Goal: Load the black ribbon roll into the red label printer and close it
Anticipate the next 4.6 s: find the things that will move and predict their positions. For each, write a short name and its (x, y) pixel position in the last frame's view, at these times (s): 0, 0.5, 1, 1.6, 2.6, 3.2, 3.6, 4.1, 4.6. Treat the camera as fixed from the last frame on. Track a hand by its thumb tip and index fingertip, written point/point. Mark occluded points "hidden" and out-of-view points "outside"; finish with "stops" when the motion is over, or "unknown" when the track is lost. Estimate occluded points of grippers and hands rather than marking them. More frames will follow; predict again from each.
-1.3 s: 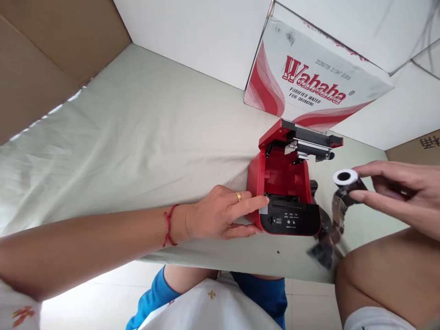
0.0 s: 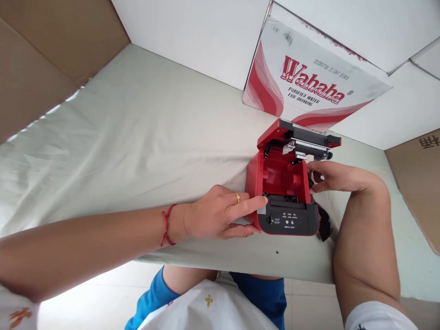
black ribbon roll: (313, 186) (319, 186) (358, 226) (282, 185) (292, 219) (292, 219) (297, 224) (293, 225) (293, 226)
right hand: (308, 190)/(301, 183) (320, 181)/(333, 190) (355, 213)/(341, 212) (286, 187)/(283, 184) (326, 193)/(305, 172) (310, 203)/(297, 200) (304, 208)/(293, 197) (298, 215)/(290, 197) (299, 213)/(288, 199)

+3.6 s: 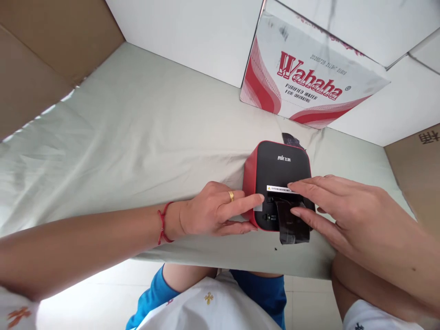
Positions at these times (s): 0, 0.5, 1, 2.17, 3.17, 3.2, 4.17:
black ribbon roll: (293, 220) (289, 221) (289, 222) (278, 182) (315, 176) (316, 176) (316, 196)
right hand: (301, 204)/(290, 194) (295, 211)/(287, 194) (296, 209)/(285, 195) (280, 178)/(273, 174) unknown

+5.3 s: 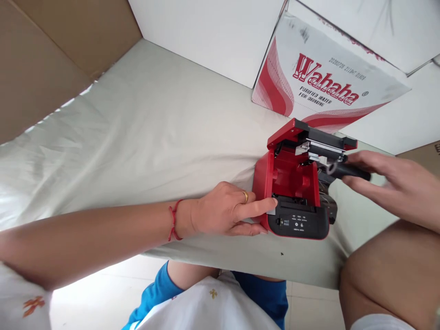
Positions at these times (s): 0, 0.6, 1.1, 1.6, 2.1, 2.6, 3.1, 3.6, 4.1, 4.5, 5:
black ribbon roll: (349, 171) (296, 191) (305, 210) (303, 219) (301, 204) (296, 195) (292, 189) (293, 188) (291, 189) (291, 195) (291, 195)
left hand: (263, 233)/(275, 203) (263, 233)/(276, 203) (263, 232)/(275, 201) (263, 232)/(276, 200) (263, 232)/(277, 203) (262, 231)/(276, 202) (263, 231)/(275, 202) (263, 232)/(276, 202) (262, 231)/(276, 202) (263, 231)/(274, 205) (260, 231)/(282, 214)
right hand: (336, 174)/(333, 172) (297, 186)/(283, 179) (298, 191)/(290, 206) (307, 224)/(289, 207) (300, 219)/(287, 199) (296, 199)/(283, 197) (288, 187)/(281, 186) (289, 187)/(280, 184) (287, 185)/(278, 182) (301, 226)/(314, 232) (318, 235)/(309, 236)

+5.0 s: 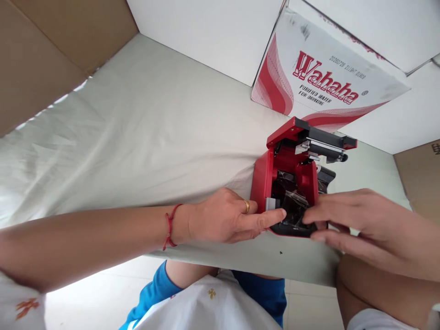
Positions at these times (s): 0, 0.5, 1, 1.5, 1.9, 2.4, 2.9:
black ribbon roll: (290, 194) (290, 195) (297, 221) (300, 220) (290, 218) (290, 220) (293, 188)
left hand: (259, 230)/(282, 213) (254, 230)/(281, 230) (255, 235)/(279, 233) (262, 230)/(276, 209) (263, 231)/(274, 207) (262, 229)/(279, 204) (265, 231)/(272, 205)
right hand: (317, 234)/(308, 236) (317, 166)/(321, 123) (339, 225)/(303, 203) unknown

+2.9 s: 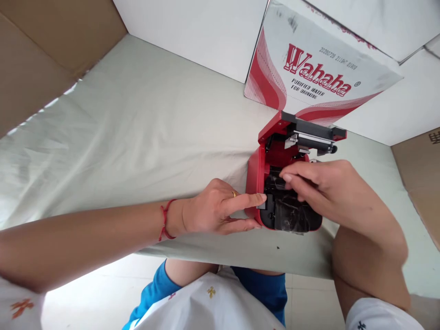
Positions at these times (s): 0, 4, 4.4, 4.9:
black ribbon roll: (285, 182) (320, 161) stops
left hand: (258, 226)/(265, 200) (256, 227)/(271, 199) (256, 225)/(269, 200) (257, 225)/(273, 194)

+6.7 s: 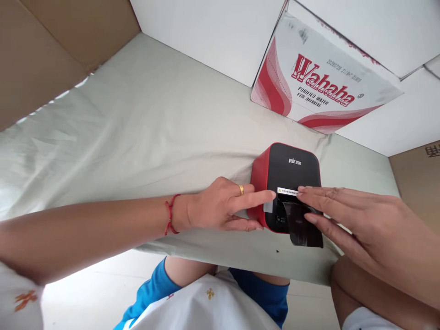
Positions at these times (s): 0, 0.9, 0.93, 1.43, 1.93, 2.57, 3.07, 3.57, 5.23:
black ribbon roll: (324, 167) (324, 167) (324, 167) (324, 167) (324, 167) (324, 167) hidden hidden (299, 183)
black ribbon roll: (302, 225) (289, 223) (289, 223) (284, 189) (288, 184) (309, 179) (323, 176) (328, 211) (328, 211)
left hand: (258, 228)/(276, 193) (258, 223)/(279, 200) (258, 223)/(278, 200) (259, 224)/(273, 202) (258, 222)/(270, 204) (257, 221)/(270, 205) (257, 221)/(272, 205) (255, 223)/(272, 207) (256, 222)/(276, 202)
right hand: (318, 216)/(296, 201) (319, 242)/(286, 233) (319, 240)/(286, 233) (314, 236)/(288, 238) (284, 181)/(274, 175) unknown

